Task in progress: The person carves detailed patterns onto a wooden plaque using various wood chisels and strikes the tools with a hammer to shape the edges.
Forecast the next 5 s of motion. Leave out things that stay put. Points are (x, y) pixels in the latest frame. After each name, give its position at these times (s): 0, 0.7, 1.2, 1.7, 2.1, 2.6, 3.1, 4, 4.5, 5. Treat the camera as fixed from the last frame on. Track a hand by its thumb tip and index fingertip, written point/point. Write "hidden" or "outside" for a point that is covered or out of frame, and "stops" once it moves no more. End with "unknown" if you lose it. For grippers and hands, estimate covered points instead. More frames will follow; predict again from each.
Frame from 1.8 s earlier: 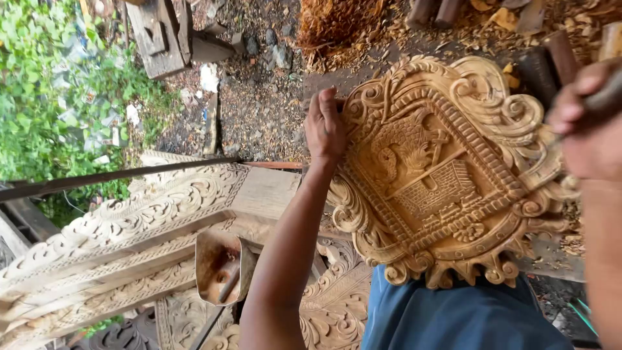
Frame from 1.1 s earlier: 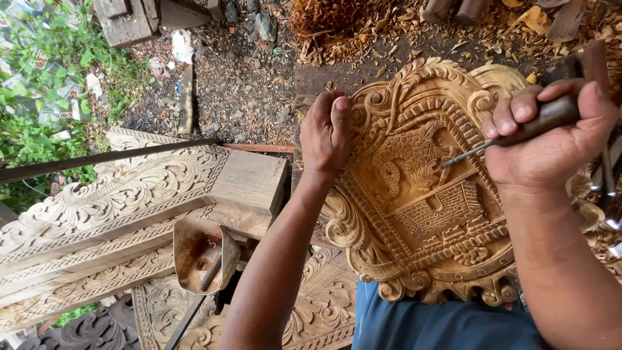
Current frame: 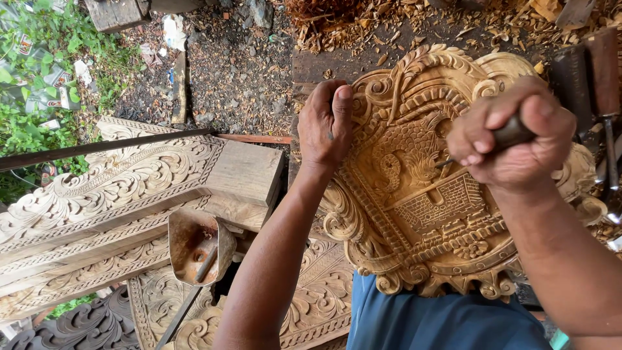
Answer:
thin chisel with dark brown handle: (501, 138) (509, 116) (492, 135) (502, 138) (519, 147) (519, 168) (521, 175) (501, 161) (492, 230) (496, 251)
right hand: (536, 98)/(501, 125) (534, 68)/(497, 103) (541, 90)/(530, 106) (551, 95)/(543, 108) (578, 110)/(559, 122) (566, 141)/(562, 152) (564, 153)/(555, 165) (571, 131)/(524, 132) (553, 196)/(506, 190) (530, 200)/(489, 192)

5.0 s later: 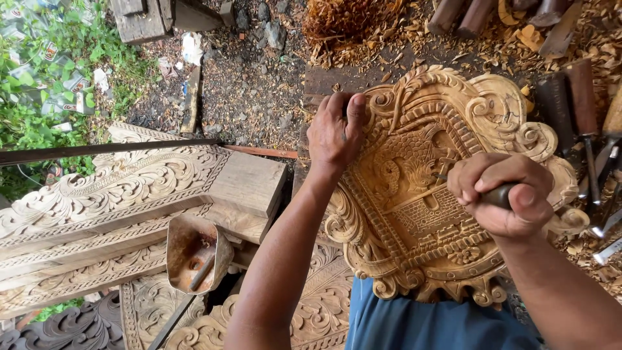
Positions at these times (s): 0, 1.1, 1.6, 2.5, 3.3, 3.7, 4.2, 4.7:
carved wooden plaque: (439, 187) (443, 188) (445, 192) (415, 182) (411, 193) (416, 188) (421, 190) (448, 192)
thin chisel with dark brown handle: (491, 193) outside outside outside outside outside outside hidden
left hand: (358, 94)/(352, 98) (484, 287)/(496, 243) (464, 220)/(472, 173) (377, 111)/(349, 67) (376, 111)/(345, 78) (380, 105)/(351, 76) (373, 112)/(345, 83) (390, 110)/(359, 79)
right hand: (522, 190)/(485, 186) outside outside outside outside outside (617, 201)/outside outside

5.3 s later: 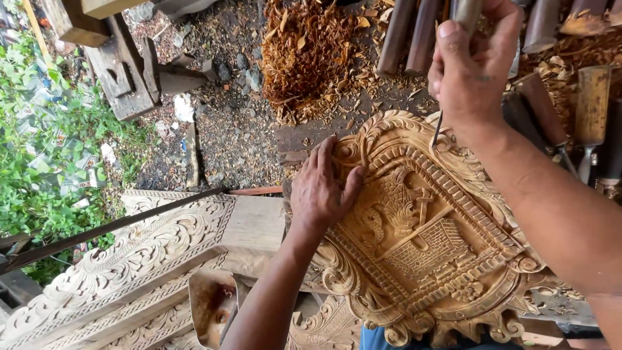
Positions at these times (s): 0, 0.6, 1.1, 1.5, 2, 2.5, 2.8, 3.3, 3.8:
narrow chisel with olive-brown handle: (461, 34) (463, 50) (441, 47) (425, 46) (404, 46) (405, 44) (393, 61) stops
right hand: (451, 23)/(463, 10) (471, 23)/(471, 8) (429, 35)/(436, 11) (414, 42)/(428, 3) (395, 54)/(404, 16) (394, 54)/(402, 14) (382, 69)/(382, 29) (381, 75)/(378, 36) (379, 75)/(375, 36)

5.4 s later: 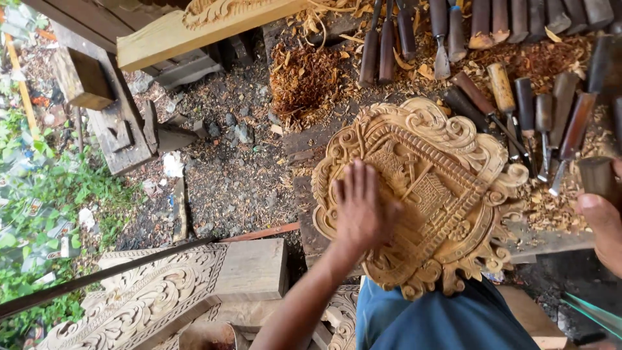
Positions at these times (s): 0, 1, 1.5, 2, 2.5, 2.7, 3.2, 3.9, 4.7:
narrow chisel with olive-brown handle: (598, 183) hidden hidden hidden (510, 290) (507, 312) (485, 300) (461, 318) (431, 309)
left hand: (394, 202)/(368, 169) (382, 311)/(368, 311) (449, 301)/(434, 257) (368, 297)/(371, 288) (463, 300)/(471, 275) (456, 308)/(474, 288) (450, 312)/(455, 274) (409, 314)/(421, 277) (383, 302)/(405, 265)

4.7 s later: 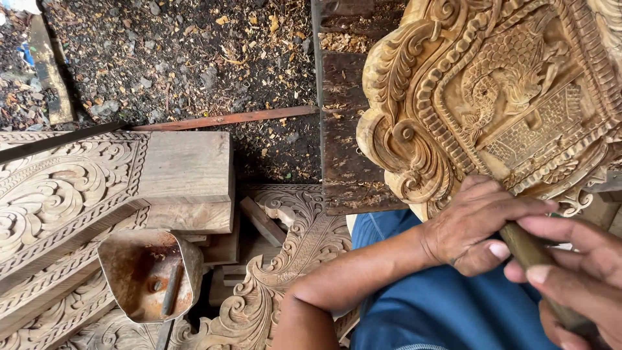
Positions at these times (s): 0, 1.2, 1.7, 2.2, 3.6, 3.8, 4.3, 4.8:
carved wooden plaque: (520, 102) (520, 102) (520, 102) (520, 102) (520, 102) (520, 102) (519, 76) (511, 82)
narrow chisel with olive-brown handle: (525, 248) (581, 223) (603, 222) (596, 206) (608, 191) (597, 182) (543, 200) (536, 210)
left hand: (503, 251)/(536, 201) (549, 217)/(533, 198) (592, 232)/(561, 210) outside/(607, 198) outside outside (535, 219)/(515, 193) (530, 231)/(506, 207)
right hand: (536, 273)/(528, 231) (583, 211)/(554, 194) (596, 183)/(571, 166) (598, 200)/(578, 182) (595, 192)/(574, 171) (585, 177)/(569, 160) (572, 153)/(559, 138) (566, 149)/(555, 132)

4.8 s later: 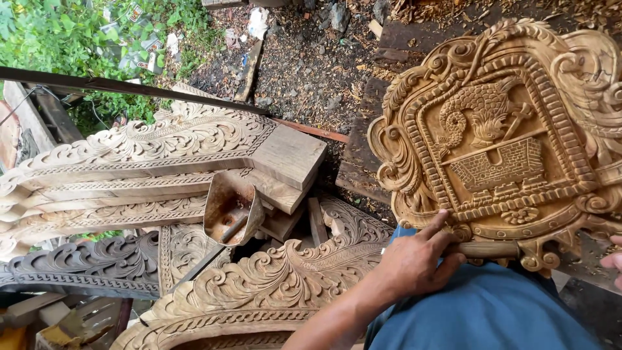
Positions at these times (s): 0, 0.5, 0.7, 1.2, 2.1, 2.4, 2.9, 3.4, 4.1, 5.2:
narrow chisel with olive-brown handle: (476, 250) (507, 219) (496, 174) (395, 40) (357, 47) (345, 60) (321, 73) (553, 107) outside (602, 167)
left hand: (461, 260)/(457, 240) (479, 229)/(479, 206) (453, 207)/(451, 179) (347, 140)/(339, 129) (350, 139)/(342, 129) (350, 138)/(343, 129) (348, 140)/(346, 134) (347, 140)/(348, 133) (468, 166)/(483, 147) (563, 142)/(586, 78)
right hand: (595, 259)/(595, 241) (540, 233)/(536, 210) (525, 171)/(517, 154) (393, 10)/(391, 9) (354, 52)/(347, 31) (339, 67)/(326, 48) (339, 78)/(317, 71) (561, 96)/(551, 68) outside (618, 214)/(613, 200)

